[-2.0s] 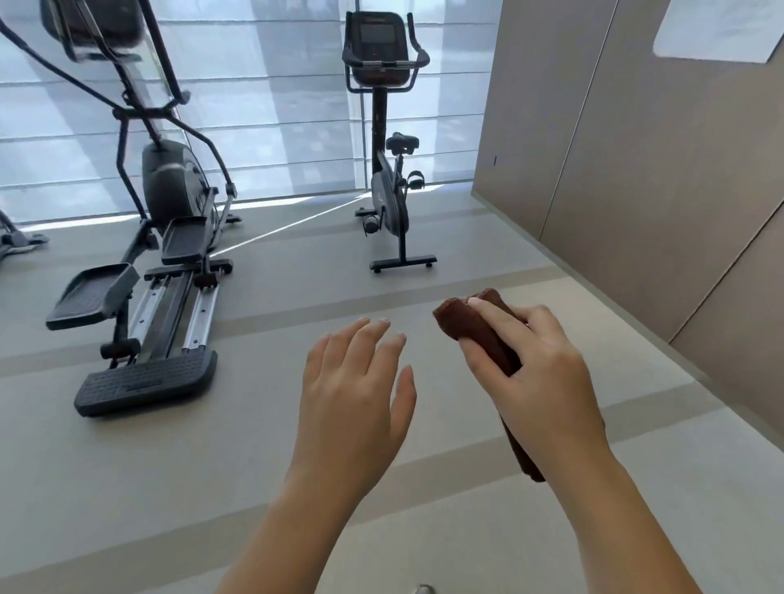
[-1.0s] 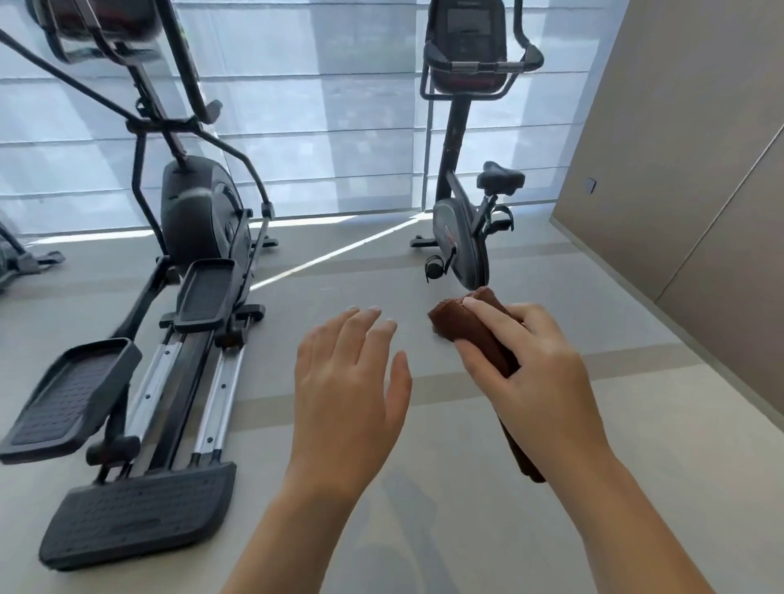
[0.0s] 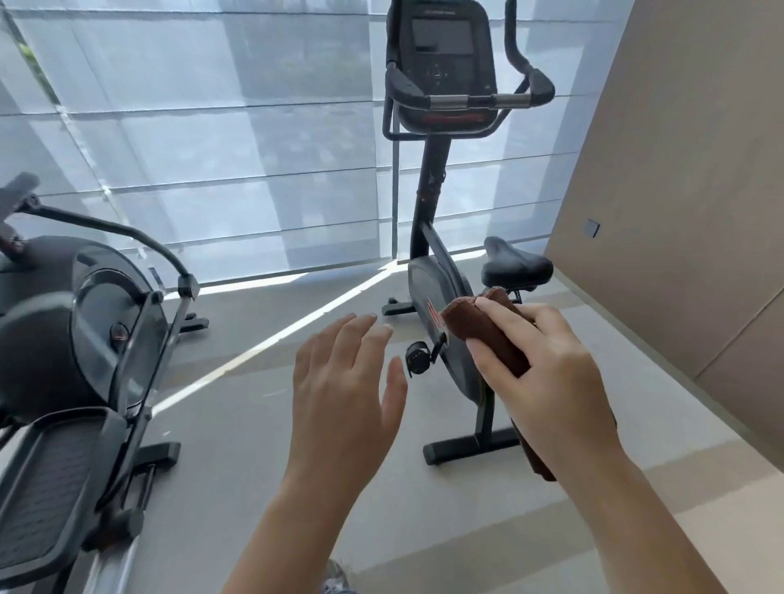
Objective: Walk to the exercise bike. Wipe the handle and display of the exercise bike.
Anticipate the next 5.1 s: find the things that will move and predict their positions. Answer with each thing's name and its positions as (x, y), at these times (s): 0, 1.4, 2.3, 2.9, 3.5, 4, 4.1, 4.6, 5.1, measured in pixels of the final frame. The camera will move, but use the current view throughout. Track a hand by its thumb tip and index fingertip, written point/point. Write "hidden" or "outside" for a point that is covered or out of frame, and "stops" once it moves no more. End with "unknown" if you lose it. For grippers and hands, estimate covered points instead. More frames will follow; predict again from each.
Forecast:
brown rag: (496, 340) (403, 90) (399, 66) (397, 71) (395, 71) (395, 53) (395, 51) (403, 8) (401, 1)
left hand: (390, 356)/(381, 333) (372, 99)/(371, 94) (386, 83)/(390, 73) (388, 86)/(391, 74) (387, 86)/(391, 74) (382, 68)/(386, 52) (384, 66)/(388, 48) (386, 63)/(387, 29) (388, 62)/(390, 38)
right hand: (473, 344)/(476, 301) (394, 87)/(400, 77) (395, 69)/(396, 58) (393, 75)/(393, 64) (391, 74)/(391, 63) (389, 57)/(391, 45) (389, 53)/(391, 41) (397, 1)/outside outside

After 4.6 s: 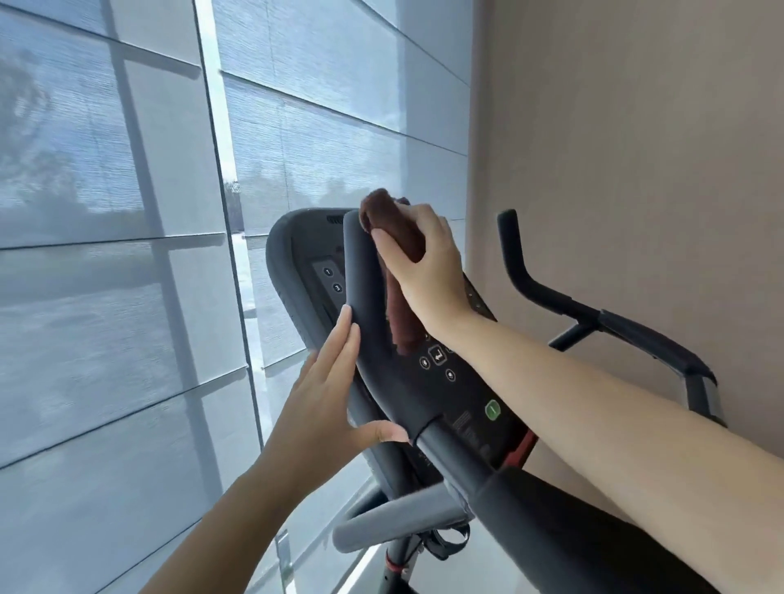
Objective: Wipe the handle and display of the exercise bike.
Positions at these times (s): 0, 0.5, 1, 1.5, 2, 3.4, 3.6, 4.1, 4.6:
brown rag: (399, 251) (404, 235) (420, 352) (410, 385) (365, 290) (332, 290) (336, 249) (336, 258) (338, 251)
left hand: (416, 438)/(359, 313) (415, 426)/(359, 329) (403, 428)/(368, 348) (378, 441)/(368, 365) (329, 384)/(339, 339) (325, 333)/(343, 330) (325, 334)/(343, 332) stops
right hand: (377, 235)/(384, 215) (379, 232)/(382, 209) (384, 354)/(374, 327) (390, 409)/(363, 373) (349, 288)/(345, 254) (329, 304)/(336, 273) (333, 267)/(342, 248) stops

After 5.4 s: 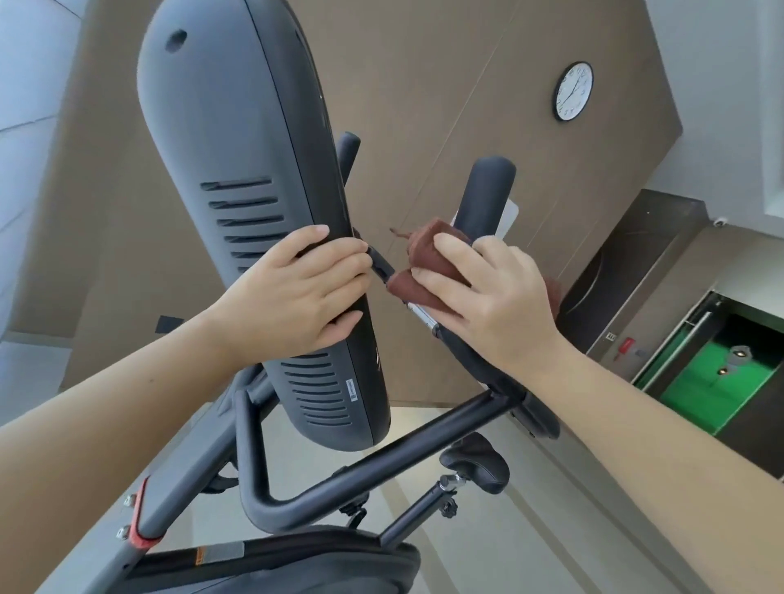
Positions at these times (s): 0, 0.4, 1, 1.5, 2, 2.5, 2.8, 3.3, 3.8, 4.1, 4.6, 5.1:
brown rag: (431, 263) (461, 380) (498, 319) (534, 335) (524, 345) (515, 325) (511, 305) (469, 307) (457, 267) (472, 282) (470, 314) (469, 279)
left hand: (357, 296)/(355, 268) (354, 294)/(351, 261) (406, 300)/(396, 254) (491, 334)/(467, 234) (482, 329)/(465, 233) (485, 332)/(476, 242) (459, 315)/(472, 245) (462, 306)/(469, 246) (456, 308)/(473, 245) (477, 308)/(478, 255) stops
right hand: (419, 276)/(424, 262) (456, 376)/(450, 373) (482, 316)/(492, 279) (509, 335)/(509, 312) (492, 332)/(482, 319) (493, 291)/(495, 275) (493, 265)/(503, 246) (473, 274)/(472, 241) (472, 222)/(476, 192) (482, 238)/(497, 214) (479, 293)/(488, 254) (489, 238)/(496, 198)

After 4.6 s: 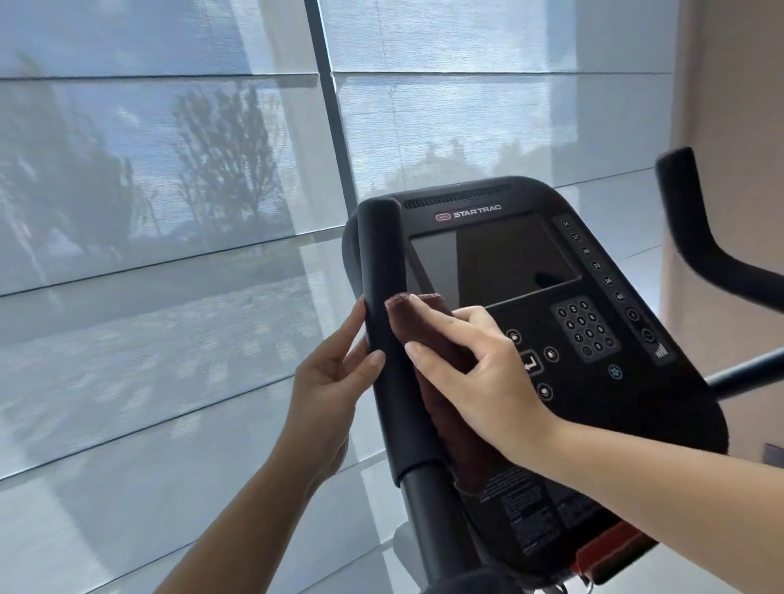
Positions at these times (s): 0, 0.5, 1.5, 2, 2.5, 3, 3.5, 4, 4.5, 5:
brown rag: (443, 386) (430, 332) (519, 536) outside outside outside outside outside outside outside
left hand: (384, 361)/(373, 301) (383, 361)/(373, 302) (377, 355)/(357, 305) (388, 381)/(412, 360) (416, 448)/(443, 451) (414, 456)/(446, 453) (433, 552)/(471, 494) (441, 565)/(451, 470) (439, 561)/(457, 470) (443, 571)/(474, 484)
right hand: (403, 348)/(402, 297) (403, 277)/(404, 230) (435, 481)/(400, 449) unknown

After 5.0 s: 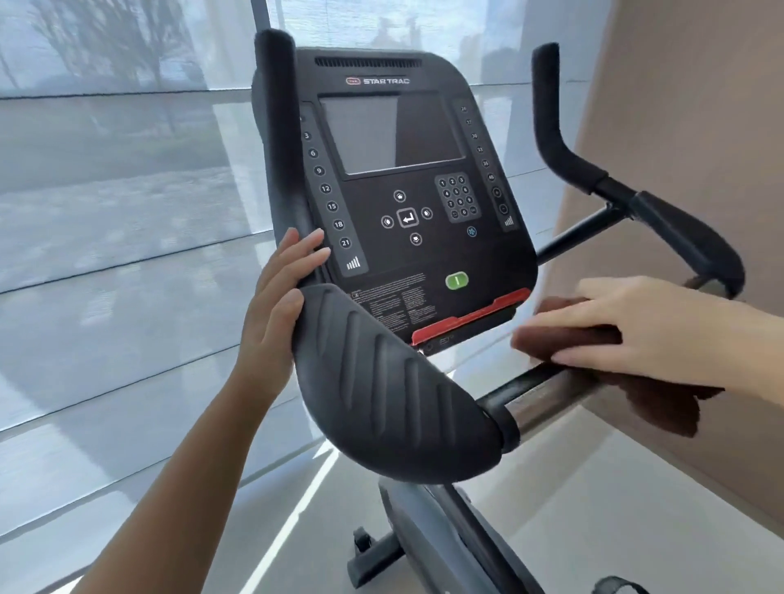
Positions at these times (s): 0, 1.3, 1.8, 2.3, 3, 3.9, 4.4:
brown rag: (594, 343) (520, 378) (549, 397) (586, 388) (560, 383) (506, 404) (616, 350)
left hand: (298, 282)/(328, 248) (405, 387)/(429, 370) (402, 384)/(432, 370) (396, 385)/(428, 368) (396, 388)/(430, 372) (415, 394)/(428, 373) (588, 405)/(555, 364)
right hand: (542, 354)/(502, 328) (500, 369)/(492, 351) (532, 396)/(525, 361) (522, 372)/(489, 350) (499, 419)/(444, 399) (489, 404)/(485, 361) (611, 330)/(587, 311)

